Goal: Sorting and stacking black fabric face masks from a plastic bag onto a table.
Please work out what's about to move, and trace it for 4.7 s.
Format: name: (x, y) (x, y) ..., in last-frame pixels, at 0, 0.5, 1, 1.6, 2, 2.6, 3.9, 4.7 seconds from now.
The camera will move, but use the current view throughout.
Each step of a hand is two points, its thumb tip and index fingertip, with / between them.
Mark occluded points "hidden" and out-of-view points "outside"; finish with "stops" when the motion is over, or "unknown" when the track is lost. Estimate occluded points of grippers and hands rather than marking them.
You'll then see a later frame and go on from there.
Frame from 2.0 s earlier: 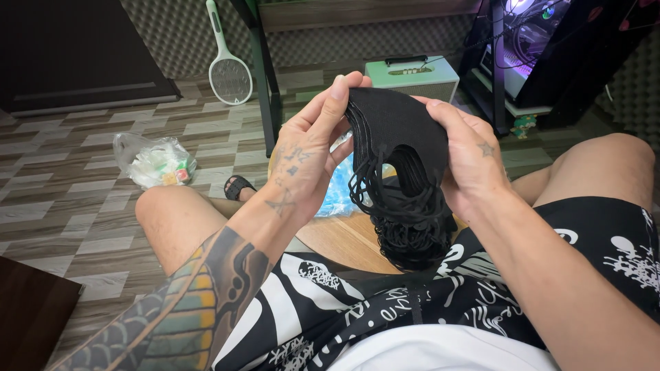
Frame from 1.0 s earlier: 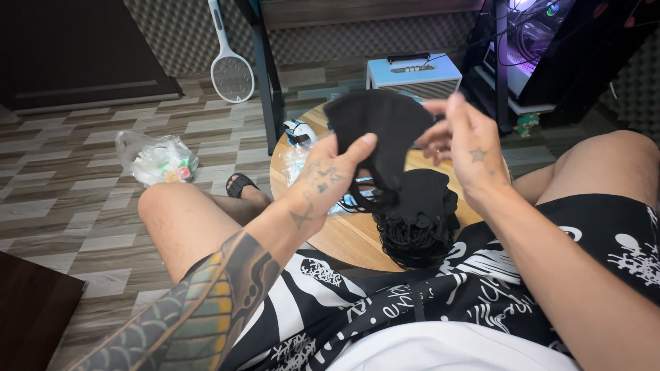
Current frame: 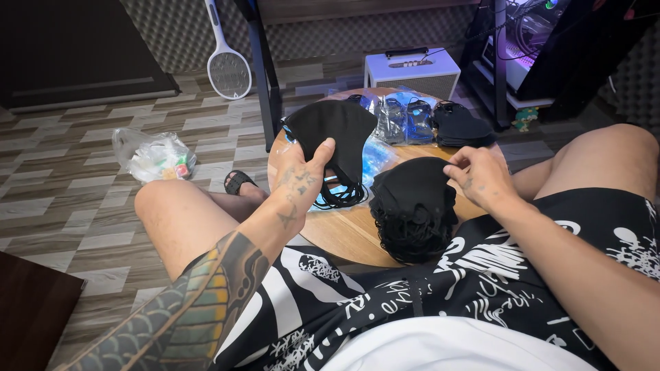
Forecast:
stack of black face masks: (332, 134) (336, 140) (361, 143) (375, 136) (397, 138) (389, 144) (362, 140) (340, 142)
black face mask: (415, 183) (419, 143) (372, 136) hidden hidden hidden hidden hidden
black face mask: hidden hidden hidden hidden hidden hidden (413, 191) (427, 118)
left hand: (330, 141)/(327, 146) (336, 147)/(340, 145) (373, 141)/(376, 153) (364, 120)/(379, 144) (338, 87)/(358, 74) (337, 92)/(364, 94) (358, 137)/(358, 146) (335, 140)/(337, 146)
right hand: (450, 171)/(452, 167) (456, 135)/(458, 133) (412, 123)/(411, 126) (422, 104)/(408, 112) (426, 108)/(408, 106) (421, 121)/(403, 119) (434, 188)/(444, 171) (467, 106)/(468, 105)

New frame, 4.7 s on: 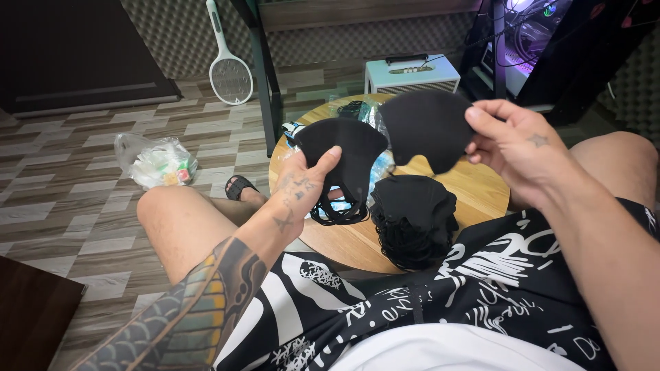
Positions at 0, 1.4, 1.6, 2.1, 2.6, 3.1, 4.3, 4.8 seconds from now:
stack of black face masks: (342, 149) (392, 140) (405, 137) (400, 138) (403, 140) (469, 128) (478, 152) (413, 176)
left hand: (337, 148)/(339, 153) (383, 115)/(388, 121) (356, 92)/(371, 73) (337, 78)/(371, 81) (397, 139)/(393, 126) (319, 180)/(307, 180) (322, 209)/(303, 206) (307, 195)/(297, 196)
right hand: (467, 114)/(469, 114) (424, 110)/(413, 101) (431, 113)/(411, 107) (425, 120)/(417, 125) (440, 113)/(432, 101) (459, 123)/(469, 136) (471, 147)/(477, 161) (415, 163)/(411, 174)

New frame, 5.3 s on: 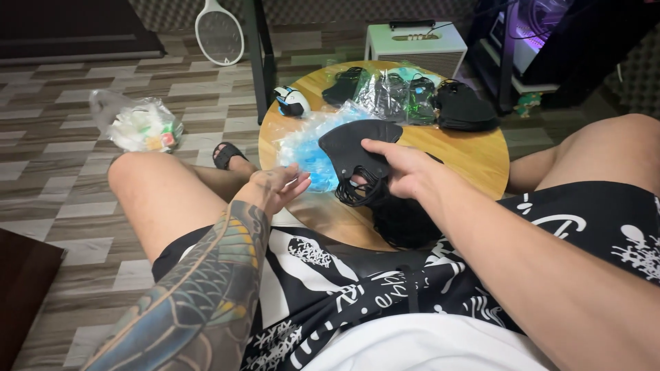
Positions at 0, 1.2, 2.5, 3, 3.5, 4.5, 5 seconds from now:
stack of black face masks: (356, 149) (453, 13) (509, 42) (461, 43) (415, 43) (397, 82) (404, 81)
clear plastic bag: hidden (371, 1) (341, 73) (356, 69) (345, 80) (380, 61) (415, 60)
left hand: (295, 166)/(294, 173) (300, 178)/(297, 170) (349, 58)/outside (369, 54)/outside (368, 67)/outside outside (388, 58)/(386, 43)
right hand: (358, 141)/(364, 156) outside (541, 18)/outside unknown

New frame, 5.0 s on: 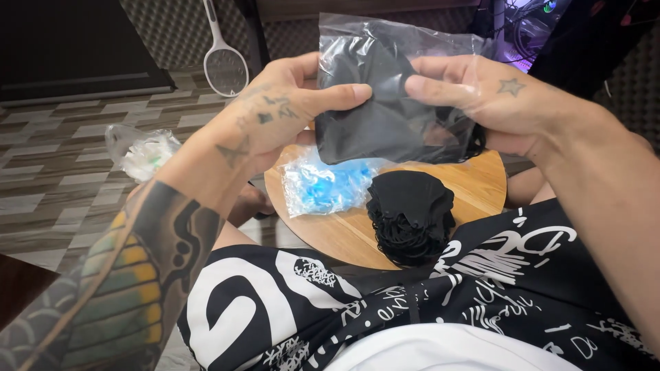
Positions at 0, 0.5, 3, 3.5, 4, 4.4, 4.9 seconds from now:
stack of black face masks: (387, 108) (361, 83) hidden hidden hidden hidden hidden
clear plastic bag: (394, 91) (363, 74) hidden hidden hidden hidden hidden
left hand: (369, 91)/(368, 78) (350, 69)/(345, 59) (277, 104)/(300, 84) (286, 40)/(328, 20) (337, 20)/(355, 21) (354, 46)/(367, 51) (358, 60)/(370, 67)
right hand: (409, 82)/(396, 70) (425, 80)/(404, 98) unknown

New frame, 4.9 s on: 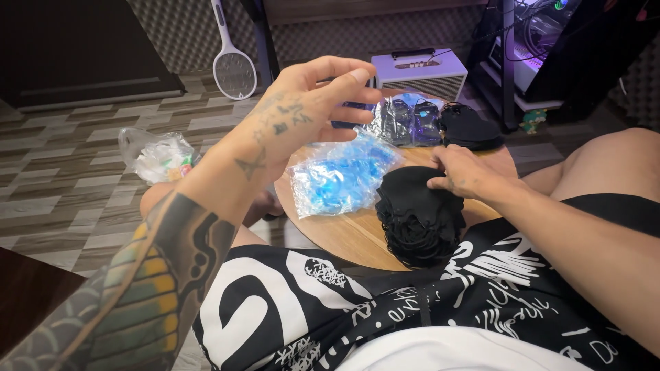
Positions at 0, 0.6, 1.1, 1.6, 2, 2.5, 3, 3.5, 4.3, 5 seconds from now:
black face mask: (420, 191) (422, 167) (358, 141) (352, 142) (350, 142) (343, 138) (380, 153) (385, 153) (360, 143) (353, 143)
black face mask: hidden hidden (417, 195) (417, 195) (417, 187) (407, 155) (391, 153) hidden hidden hidden
black face mask: hidden hidden hidden hidden hidden hidden hidden hidden (415, 196) (435, 162)
left hand: (364, 70)/(376, 75) (388, 129)/(368, 122) (346, 134)/(343, 131) (338, 133)/(332, 129) (344, 138)/(335, 123) (324, 113)/(309, 124) (386, 123)/(385, 123) (387, 121)/(387, 121) (350, 121)/(353, 126) (336, 126)/(338, 135)
right hand: (430, 185)/(437, 171) (443, 144)/(432, 153) (426, 155)/(427, 142) (426, 192)/(428, 173) (433, 171)/(431, 166) (423, 125)/(414, 127) (414, 132)/(416, 127) (415, 129)/(416, 115) (434, 200)/(441, 181) (464, 157)/(467, 151)

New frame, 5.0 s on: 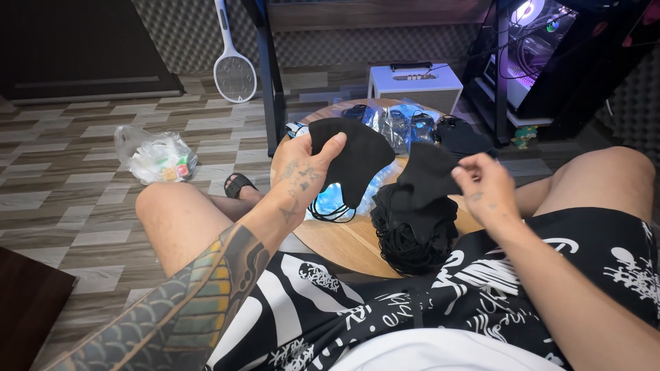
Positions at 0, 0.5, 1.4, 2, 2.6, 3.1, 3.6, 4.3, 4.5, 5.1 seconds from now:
black face mask: (354, 153) (339, 147) (383, 154) (401, 151) (364, 141) (353, 144) (347, 147) (358, 152) (375, 153) (394, 149)
black face mask: (429, 173) (385, 155) hidden hidden hidden hidden hidden hidden hidden hidden
black face mask: hidden hidden hidden hidden (411, 205) (411, 205) (420, 178) (375, 156) (377, 154) hidden
left hand: (335, 135)/(337, 143) (351, 136)/(355, 147) (363, 115)/(380, 112) (356, 104)/(376, 95) (359, 132)/(358, 139) (343, 133)/(346, 138) (340, 137)/(344, 140) (380, 137)/(380, 163) (338, 94)/(392, 140) (350, 105)/(368, 99)
right hand: (457, 169)/(460, 164) (423, 143)/(421, 134) (418, 130)/(403, 142) (428, 132)/(413, 118) (432, 155)/(430, 155) (424, 210)/(435, 186) (441, 160)/(441, 155) (390, 140)/(396, 127) (391, 136)/(396, 125) (420, 117)/(408, 111)

